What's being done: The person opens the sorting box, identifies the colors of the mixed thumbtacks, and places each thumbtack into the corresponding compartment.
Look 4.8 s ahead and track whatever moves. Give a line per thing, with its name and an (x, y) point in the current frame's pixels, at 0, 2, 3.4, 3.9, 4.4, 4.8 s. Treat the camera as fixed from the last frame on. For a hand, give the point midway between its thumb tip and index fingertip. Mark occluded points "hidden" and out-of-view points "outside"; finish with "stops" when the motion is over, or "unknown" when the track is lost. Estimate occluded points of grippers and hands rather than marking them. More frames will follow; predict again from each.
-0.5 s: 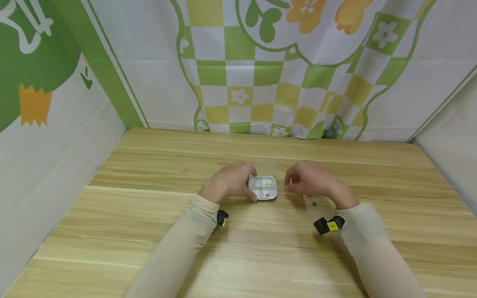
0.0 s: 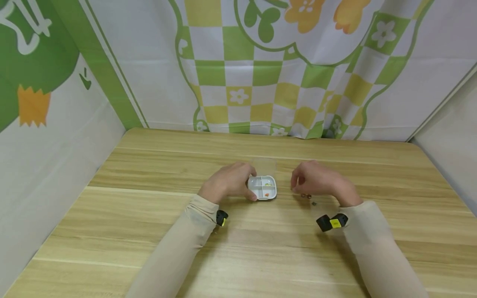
orange thumbtack: (303, 195) (303, 195) (290, 185) (281, 186) (273, 188) (270, 192)
right hand: (287, 189) (301, 189) (285, 184) (275, 184) (267, 187) (266, 190)

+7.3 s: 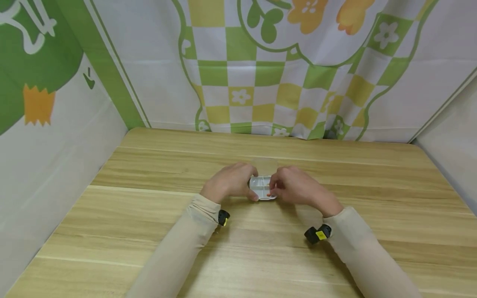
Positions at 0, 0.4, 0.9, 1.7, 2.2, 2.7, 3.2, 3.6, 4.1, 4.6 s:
right hand: (265, 191) (270, 187) (280, 186) (295, 193) (298, 194) (299, 195) (299, 195) (299, 195) (300, 194) (296, 193)

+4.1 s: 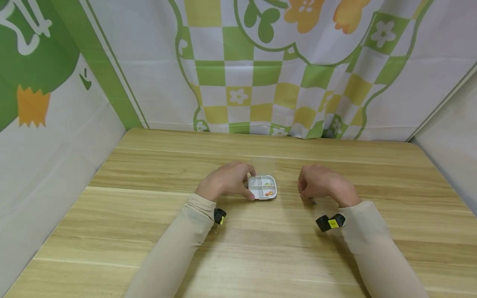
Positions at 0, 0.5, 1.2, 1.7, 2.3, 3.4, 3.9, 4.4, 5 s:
white thumbtack: hidden (298, 195) (293, 194) (291, 192) (284, 188) (263, 178) (258, 181) stops
right hand: (299, 194) (294, 193) (289, 192) (286, 191) (279, 186) (256, 178) (252, 180) stops

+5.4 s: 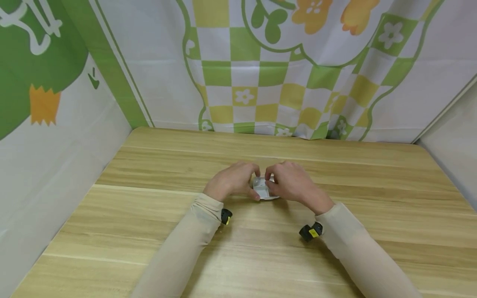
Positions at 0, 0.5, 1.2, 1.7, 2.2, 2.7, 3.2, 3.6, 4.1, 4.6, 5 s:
green thumbtack: (316, 198) (316, 198) (316, 198) (316, 198) (316, 198) (315, 197) (314, 197) (315, 195) (313, 192) (307, 189) (293, 186)
right hand: (260, 181) (274, 181) (293, 185) (303, 191) (308, 195) (307, 196) (307, 196) (307, 195) (305, 193) (299, 189) (288, 185)

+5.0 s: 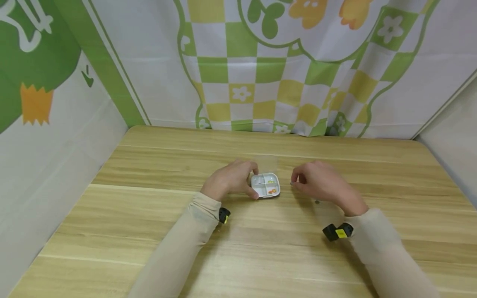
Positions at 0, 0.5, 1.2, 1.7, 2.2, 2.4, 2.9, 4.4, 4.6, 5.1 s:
green thumbtack: (291, 184) (277, 181) (264, 183) (263, 185) (263, 187) stops
right hand: (286, 183) (271, 181) (258, 183) (256, 185) (256, 185) (257, 185) (257, 185) (276, 179) (284, 181) (297, 182)

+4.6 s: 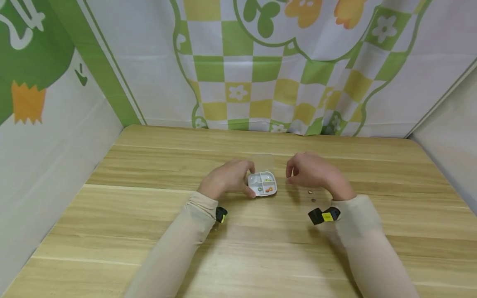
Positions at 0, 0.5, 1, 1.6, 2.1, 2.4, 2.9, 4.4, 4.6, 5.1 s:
pale metallic thumbtack: (310, 192) (310, 192) (310, 192) (310, 192) (310, 192) (309, 191) (308, 189) (287, 169) (282, 168) (271, 170)
right hand: (280, 180) (294, 181) (301, 184) (304, 190) (304, 191) (306, 191) (306, 189) (281, 171) (276, 169) (265, 171)

